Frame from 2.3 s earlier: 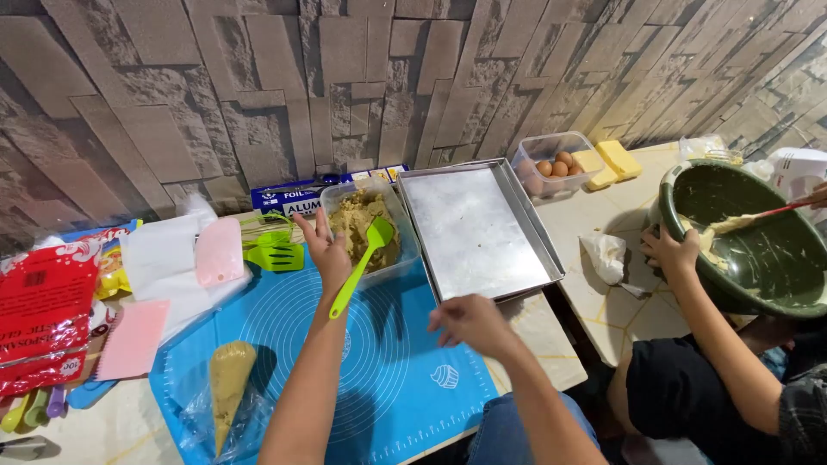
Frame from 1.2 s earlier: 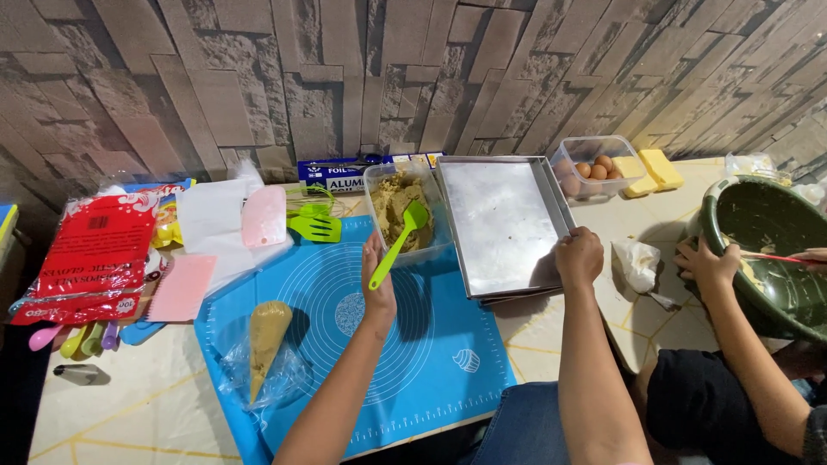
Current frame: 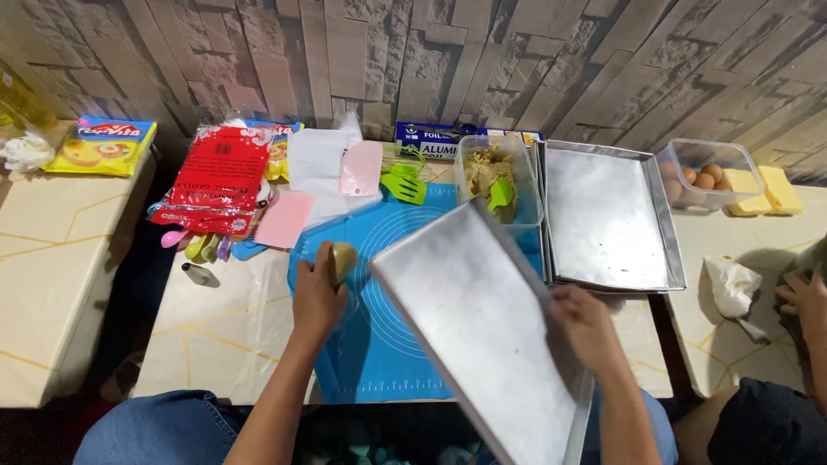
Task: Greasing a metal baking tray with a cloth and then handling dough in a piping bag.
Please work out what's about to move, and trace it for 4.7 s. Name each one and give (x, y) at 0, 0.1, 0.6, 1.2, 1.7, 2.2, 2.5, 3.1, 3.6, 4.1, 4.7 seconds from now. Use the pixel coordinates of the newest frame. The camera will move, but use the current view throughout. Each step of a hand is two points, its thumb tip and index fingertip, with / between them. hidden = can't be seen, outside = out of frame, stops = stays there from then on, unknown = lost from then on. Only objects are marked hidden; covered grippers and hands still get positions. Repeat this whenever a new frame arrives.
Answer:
metal baking tray: (488, 342) (450, 353) (451, 348) (403, 316) (415, 335) stops
green silicone spatula: (499, 198) (499, 198) (499, 198) (499, 198) (506, 199) (518, 205) stops
piping bag filled with dough: (337, 267) (323, 271) (318, 276) (311, 285) stops
white paper tissue: (315, 158) (315, 158) (315, 158) (315, 158) (315, 158) (315, 158) (315, 158) (315, 158) (316, 159) (296, 169) (310, 163)
left hand: (337, 286)/(325, 240) (326, 291)/(306, 245) (327, 293)/(303, 255) (343, 314)/(329, 288) (349, 305)/(340, 282) (340, 329)/(343, 304) (306, 367)/(317, 352) (280, 251)/(294, 241) (288, 251)/(298, 237) (310, 193)/(306, 191) (316, 210)/(314, 202)
right hand: (553, 309)/(545, 296) (529, 321)/(518, 308) (520, 321)/(514, 303) (478, 279)/(473, 270) (530, 227)/(519, 230) (466, 258)/(461, 252) (346, 214)/(335, 210) (322, 198)/(326, 197) (324, 145)/(321, 145) (316, 200)/(300, 172) (313, 196)/(314, 191)

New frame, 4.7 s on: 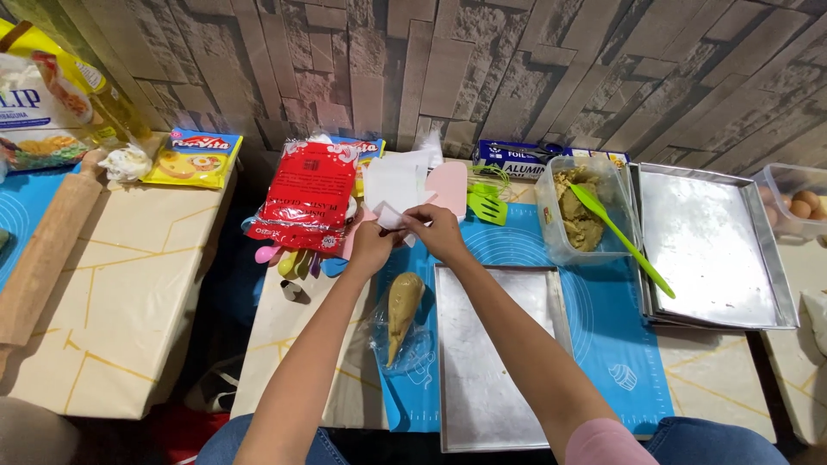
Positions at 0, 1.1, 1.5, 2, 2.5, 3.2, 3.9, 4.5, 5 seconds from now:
white paper tissue: (398, 183) (619, 269) (536, 313) (505, 312) (487, 367) (566, 318) (583, 317) (626, 318) (596, 348)
left hand: (404, 231)/(400, 223) (375, 215)/(329, 232) (415, 319)/(417, 321) (444, 374)/(436, 383) (445, 370)/(441, 379) (477, 366)/(478, 360) (485, 364)/(486, 367) (488, 317)/(485, 317) (494, 294)/(492, 287)
right hand: (402, 217)/(402, 212) (684, 278)/(677, 276) (514, 342)/(520, 317) (496, 342)/(492, 308) (500, 370)/(481, 356) (610, 308)/(594, 302) (626, 308)/(609, 302) (666, 309)/(645, 300) (590, 324)/(574, 319)

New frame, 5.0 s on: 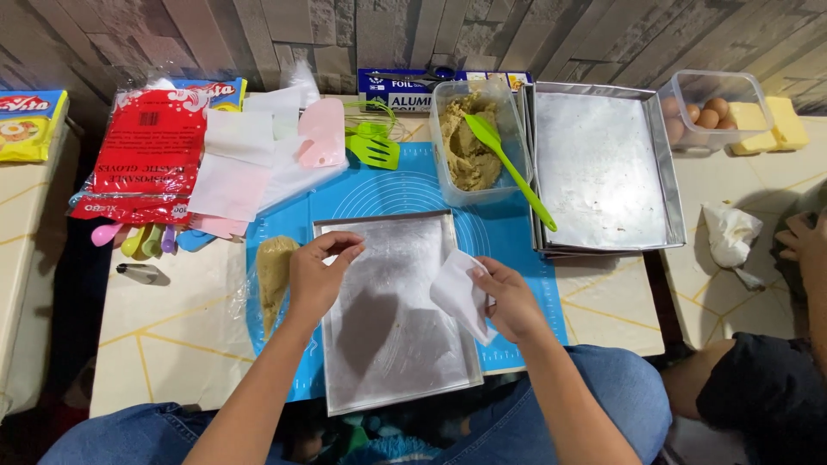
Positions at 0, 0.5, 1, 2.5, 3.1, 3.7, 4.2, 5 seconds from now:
white paper tissue: (464, 294) (395, 306) (373, 301) stops
small clear plastic bag of grease: hidden hidden hidden (511, 40) (423, 278) (395, 278) (382, 287) (377, 300)
left hand: (364, 248)/(361, 241) (302, 274)/(308, 265) (291, 269)/(297, 261) (309, 272)/(317, 263) (352, 286)/(356, 276) (388, 297)/(390, 296) (346, 275)/(351, 270) (345, 287)/(349, 285)
right hand: (473, 266)/(461, 263) (470, 269)/(472, 252) (518, 69)/(510, 74) outside/(560, 2) (464, 250)/(460, 252) (409, 278)/(404, 265) (406, 299)/(402, 281) (401, 284)/(399, 300)

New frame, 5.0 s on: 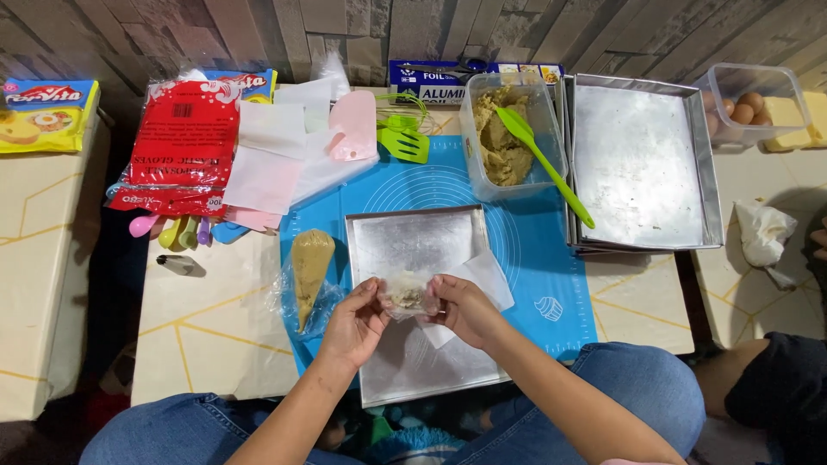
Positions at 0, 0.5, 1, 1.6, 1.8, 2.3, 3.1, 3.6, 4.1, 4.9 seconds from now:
white paper tissue: (473, 289) (473, 289) (473, 289) (473, 289) (473, 289) (473, 289) (462, 317) (457, 305) (527, 296) (523, 298)
small clear plastic bag of grease: (407, 296) (414, 300) (418, 296) (421, 298) (421, 299) (417, 302) (356, 189) stops
left hand: (374, 282)/(378, 280) (416, 300)/(419, 302) (418, 305)/(424, 292) (417, 308)/(425, 306) (415, 316)/(424, 297) (399, 307)/(407, 283) (347, 197)/(347, 168) (371, 245)/(369, 247) (390, 297)/(386, 301) (427, 311)/(422, 315)
right hand: (432, 280)/(429, 296) (439, 271)/(437, 295) (441, 272)/(435, 292) (440, 274)/(435, 294) (442, 274)/(436, 293) (442, 271)/(435, 293) (470, 281)/(466, 266) (474, 280)/(477, 274) (554, 266)/(551, 266) (539, 277)/(535, 276)

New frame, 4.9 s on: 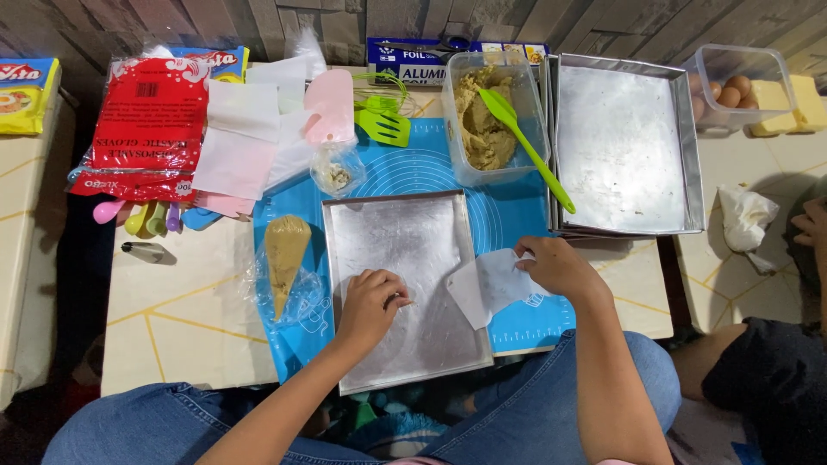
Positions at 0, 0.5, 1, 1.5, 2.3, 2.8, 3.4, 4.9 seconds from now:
white paper tissue: (492, 284) (494, 285) (494, 286) (492, 285) (440, 309) (434, 296) (401, 308) (392, 219)
left hand: (409, 298)/(404, 302) (336, 153)/(332, 152) (339, 164)/(339, 165) (338, 255)/(351, 258) (341, 328)/(336, 313) (339, 344)/(324, 308) stops
right hand: (521, 263)/(517, 262) (521, 265)/(518, 267) (522, 264)/(518, 267) (521, 258)/(516, 255) (470, 268)/(456, 258) (391, 350)/(414, 299) (379, 380)/(381, 323) (367, 236)/(404, 201)

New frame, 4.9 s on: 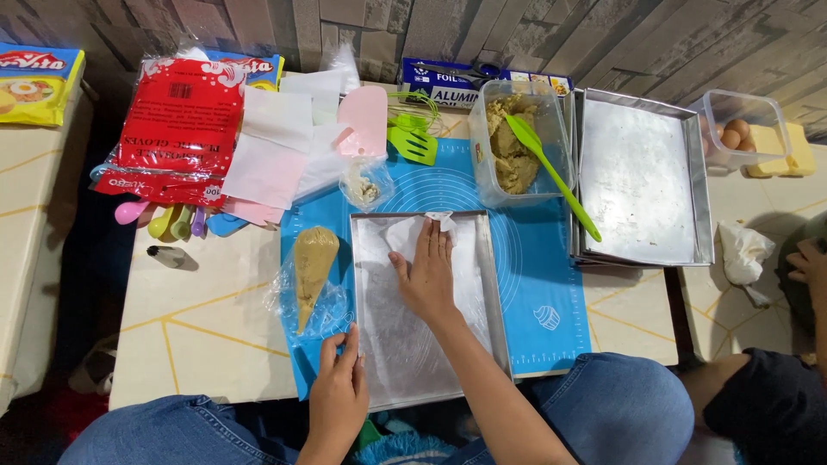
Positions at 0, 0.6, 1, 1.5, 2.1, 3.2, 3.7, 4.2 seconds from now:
white paper tissue: (419, 238) (389, 237) (375, 233) (370, 248) (402, 297) (379, 239) (384, 334) (475, 284)
left hand: (361, 361)/(352, 322) (362, 362)/(354, 323) (362, 361)/(353, 319) (364, 361)/(354, 321) (361, 363)/(354, 321) (361, 362)/(356, 321) (363, 360)/(356, 321) (358, 352)/(359, 337)
right hand: (393, 253)/(428, 220) (375, 258)/(398, 222) (365, 259)/(369, 224) (390, 282)/(353, 267) (436, 307)/(422, 295) (386, 247)/(367, 233) (405, 332)/(385, 336) (475, 286)/(471, 273)

